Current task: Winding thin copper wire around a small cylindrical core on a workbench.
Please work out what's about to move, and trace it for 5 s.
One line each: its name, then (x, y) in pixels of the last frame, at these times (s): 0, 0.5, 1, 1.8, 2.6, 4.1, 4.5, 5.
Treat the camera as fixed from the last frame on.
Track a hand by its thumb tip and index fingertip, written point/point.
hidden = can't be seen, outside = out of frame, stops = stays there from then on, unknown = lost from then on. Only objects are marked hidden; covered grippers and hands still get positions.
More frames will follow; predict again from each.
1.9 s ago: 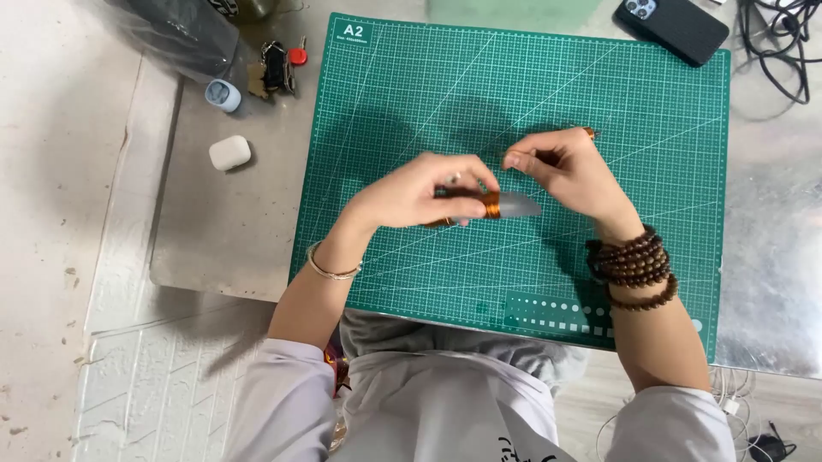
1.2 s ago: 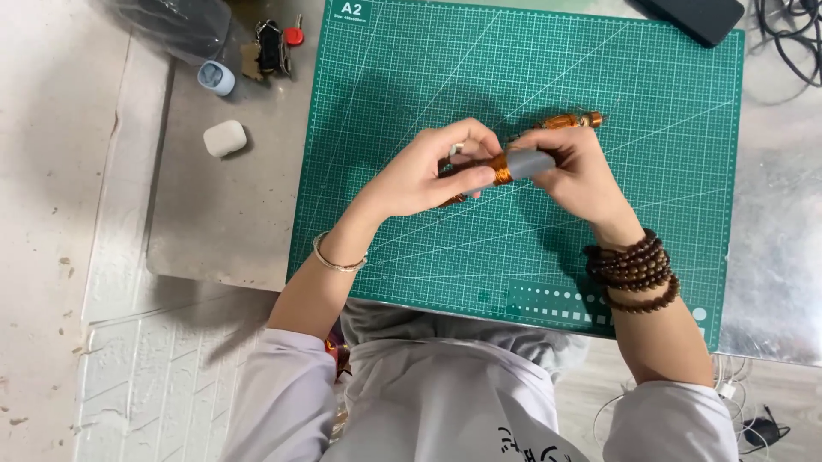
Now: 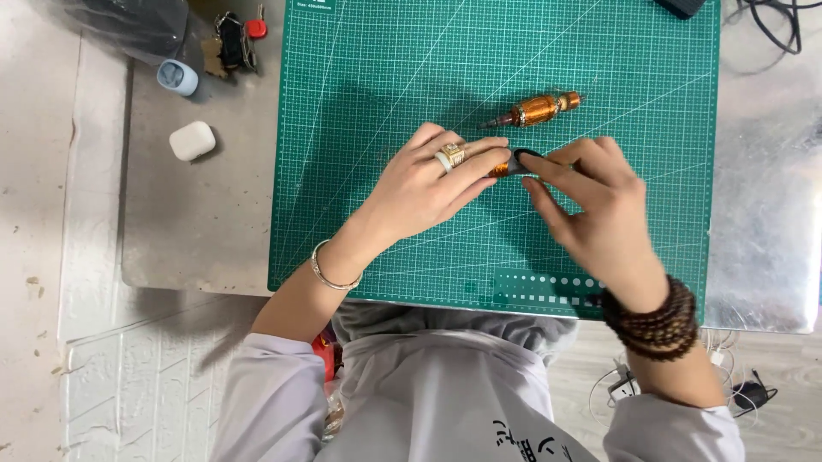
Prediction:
gray tube wound with copper wire: (498, 168) (519, 166) (521, 169) (445, 140) (426, 123) (402, 141) stops
thin loose copper wire: hidden hidden hidden hidden (605, 88) hidden hidden (580, 131)
left hand: (496, 174)/(501, 155) (494, 178)/(517, 163) (490, 184)/(513, 176) (445, 149)/(451, 128) (438, 124)/(431, 99) (376, 87)/(393, 99) (551, 142)/(546, 70) (566, 133)/(569, 134)
right hand: (523, 178)/(524, 157) (518, 178)/(517, 167) (512, 183)/(498, 182) (629, 86)/(632, 71) (682, 46)/(679, 42) (682, 63)/(677, 65) (612, 111)/(614, 111) (577, 138)/(579, 131)

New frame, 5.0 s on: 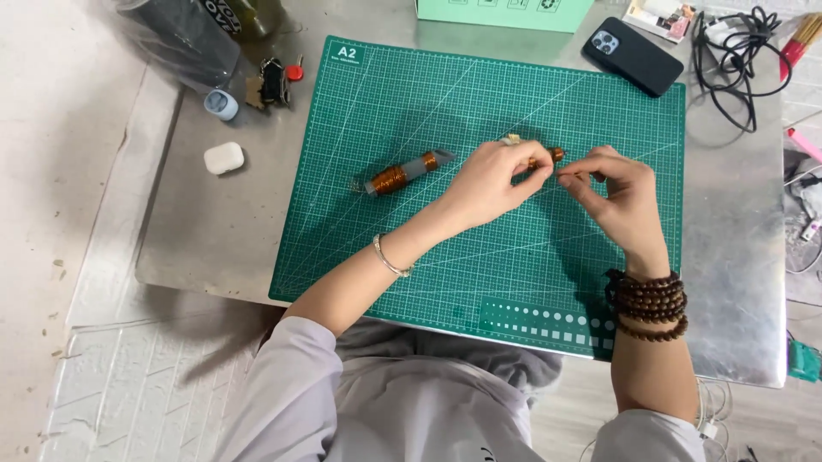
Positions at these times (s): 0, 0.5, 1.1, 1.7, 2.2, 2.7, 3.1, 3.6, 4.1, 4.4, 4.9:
gray tube wound with copper wire: (408, 171) (408, 171) (408, 171) (408, 171) (408, 171) (408, 171) (408, 171) (408, 171) (408, 171) (408, 171) (390, 175)
thin loose copper wire: (560, 175) (558, 170) (557, 173) (540, 175) (538, 172) (535, 169) (522, 177) (527, 164) hidden hidden hidden
left hand: (547, 174)/(550, 176) (550, 183)/(548, 177) (545, 178)/(549, 178) (482, 199)/(481, 199) (337, 200)/(341, 210) (527, 168)/(529, 163) (516, 178)/(521, 173) (465, 144)/(468, 145) (301, 123)/(302, 130) (356, 205)/(343, 161) (359, 206)/(351, 158)
right hand: (558, 181)/(559, 174) (555, 175)/(555, 172) (558, 174)/(558, 174) (571, 161)/(573, 162) (631, 178)/(631, 190) (540, 167)/(541, 175) (521, 176)/(520, 179) (543, 165)/(544, 173) (611, 134)/(607, 145) (641, 124)/(654, 99) (413, 182)/(400, 167)

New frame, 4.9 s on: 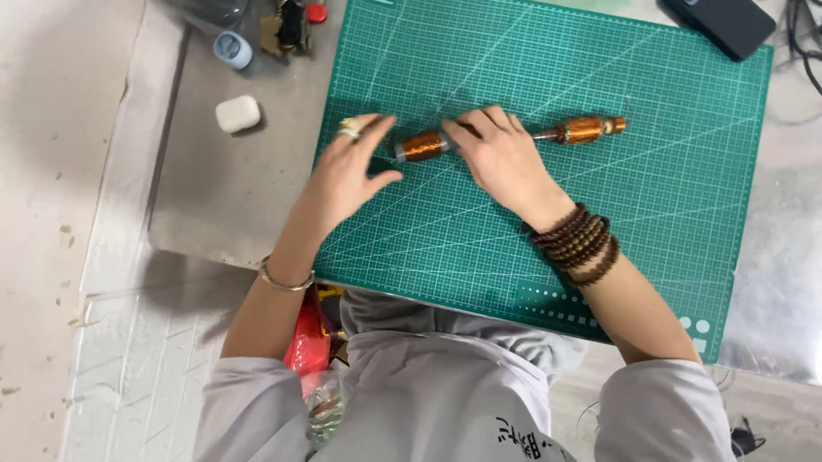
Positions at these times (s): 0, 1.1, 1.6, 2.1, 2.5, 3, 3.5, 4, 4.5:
gray tube wound with copper wire: (439, 141) (474, 146) stops
copper-wound motor rotor with metal shaft: (579, 130) (587, 129) (489, 77) (500, 86) (502, 99) (443, 76) stops
thin loose copper wire: hidden hidden hidden hidden hidden hidden (632, 168) (620, 124) (553, 147)
left hand: (400, 174)/(394, 119) (564, 144)/(559, 124) (472, 93)/(482, 57) (473, 101)/(486, 65) (472, 108)/(488, 78) (428, 91)/(435, 60) (512, 89)/(517, 42) (570, 130)/(570, 143) (544, 148)/(541, 156)
right hand: (462, 149)/(448, 131) (669, 138)/(662, 141) outside (737, 141)/(783, 74) (550, 129)/(547, 98) (756, 98)/(739, 115) (681, 159)/(664, 168) (680, 128)/(662, 145) (552, 158)/(548, 117)

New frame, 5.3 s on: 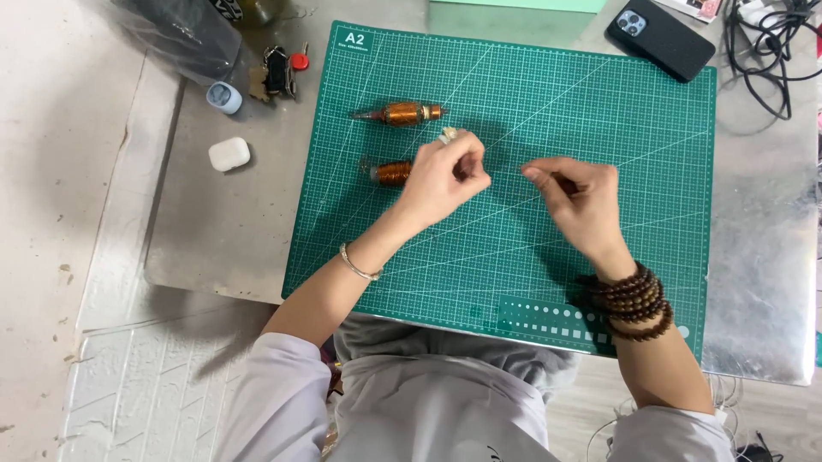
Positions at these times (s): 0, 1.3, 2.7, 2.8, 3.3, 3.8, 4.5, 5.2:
thin loose copper wire: (507, 173) (515, 186) (508, 186) (616, 156) (589, 163) (504, 185) (484, 221) (521, 199)
left hand: (482, 165)/(480, 170) (506, 188)/(508, 192) (493, 193)/(492, 195) (489, 188)/(493, 191) (509, 184)/(518, 174) (492, 179)/(501, 184) (489, 188)/(514, 187) (508, 214)/(515, 230)
right hand: (527, 169)/(520, 175) (521, 180)/(518, 180) (529, 183)/(533, 145) (510, 190)/(505, 182) (505, 186)/(495, 197) (513, 190)/(515, 165) (540, 188)/(536, 186) (522, 198)/(520, 198)

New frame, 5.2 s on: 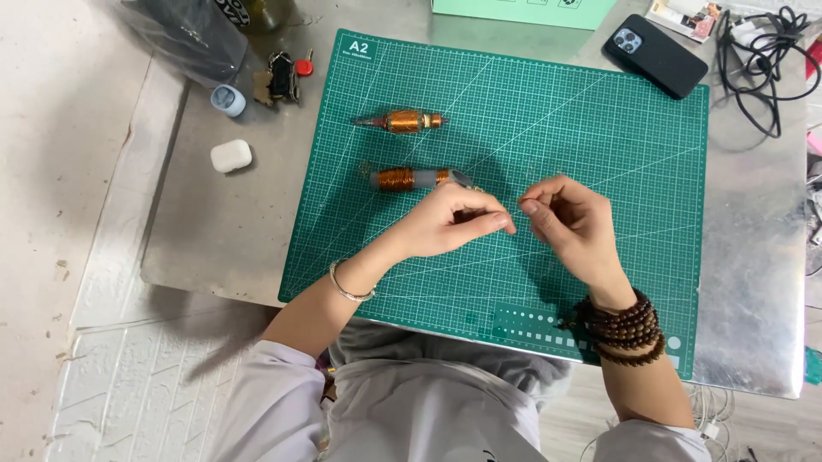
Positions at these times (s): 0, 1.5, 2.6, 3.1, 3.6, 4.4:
thin loose copper wire: (520, 205) (512, 202) (507, 189) (525, 188) (498, 184) (504, 196)
left hand: (507, 220)/(513, 235) (493, 207)/(478, 224) (497, 203)/(490, 210) (499, 203)/(504, 202) (491, 200)/(488, 202) (487, 196)/(484, 207)
right hand: (521, 205)/(520, 204) (554, 191)/(555, 191) (555, 184)/(547, 162) (546, 187)/(538, 186) (561, 178)/(581, 140) (520, 199)/(521, 199)

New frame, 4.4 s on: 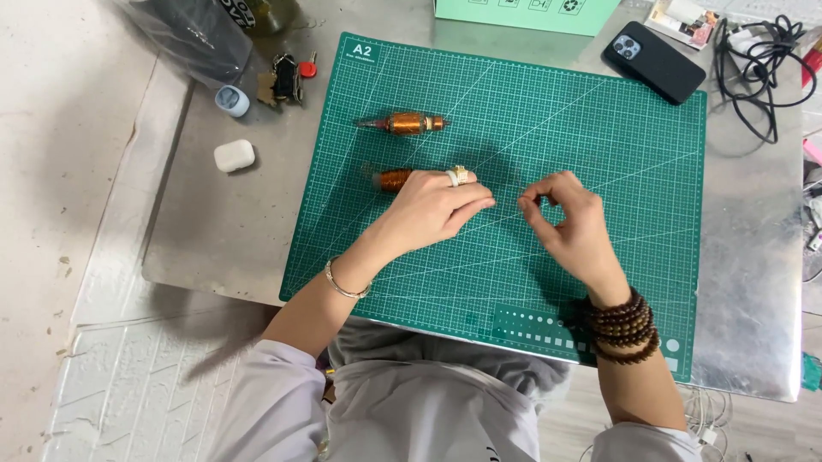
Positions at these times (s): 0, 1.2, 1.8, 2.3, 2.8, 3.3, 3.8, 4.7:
thin loose copper wire: (506, 196) (501, 193) (508, 206) (513, 215) (506, 219) (510, 221) (513, 217) (511, 210)
left hand: (489, 197)/(486, 207) (491, 196)/(492, 195) (494, 211)/(499, 210) (499, 215)/(508, 217) (497, 216)/(502, 216) (497, 218)/(504, 219) (493, 210)/(500, 211) (501, 209)/(502, 206)
right hand: (521, 200)/(523, 200) (528, 195)/(528, 175) (516, 204)/(510, 200) (515, 211)/(508, 215) (508, 221)/(503, 221) (509, 221)/(506, 227) (524, 219)/(518, 225) (517, 211)/(513, 209)

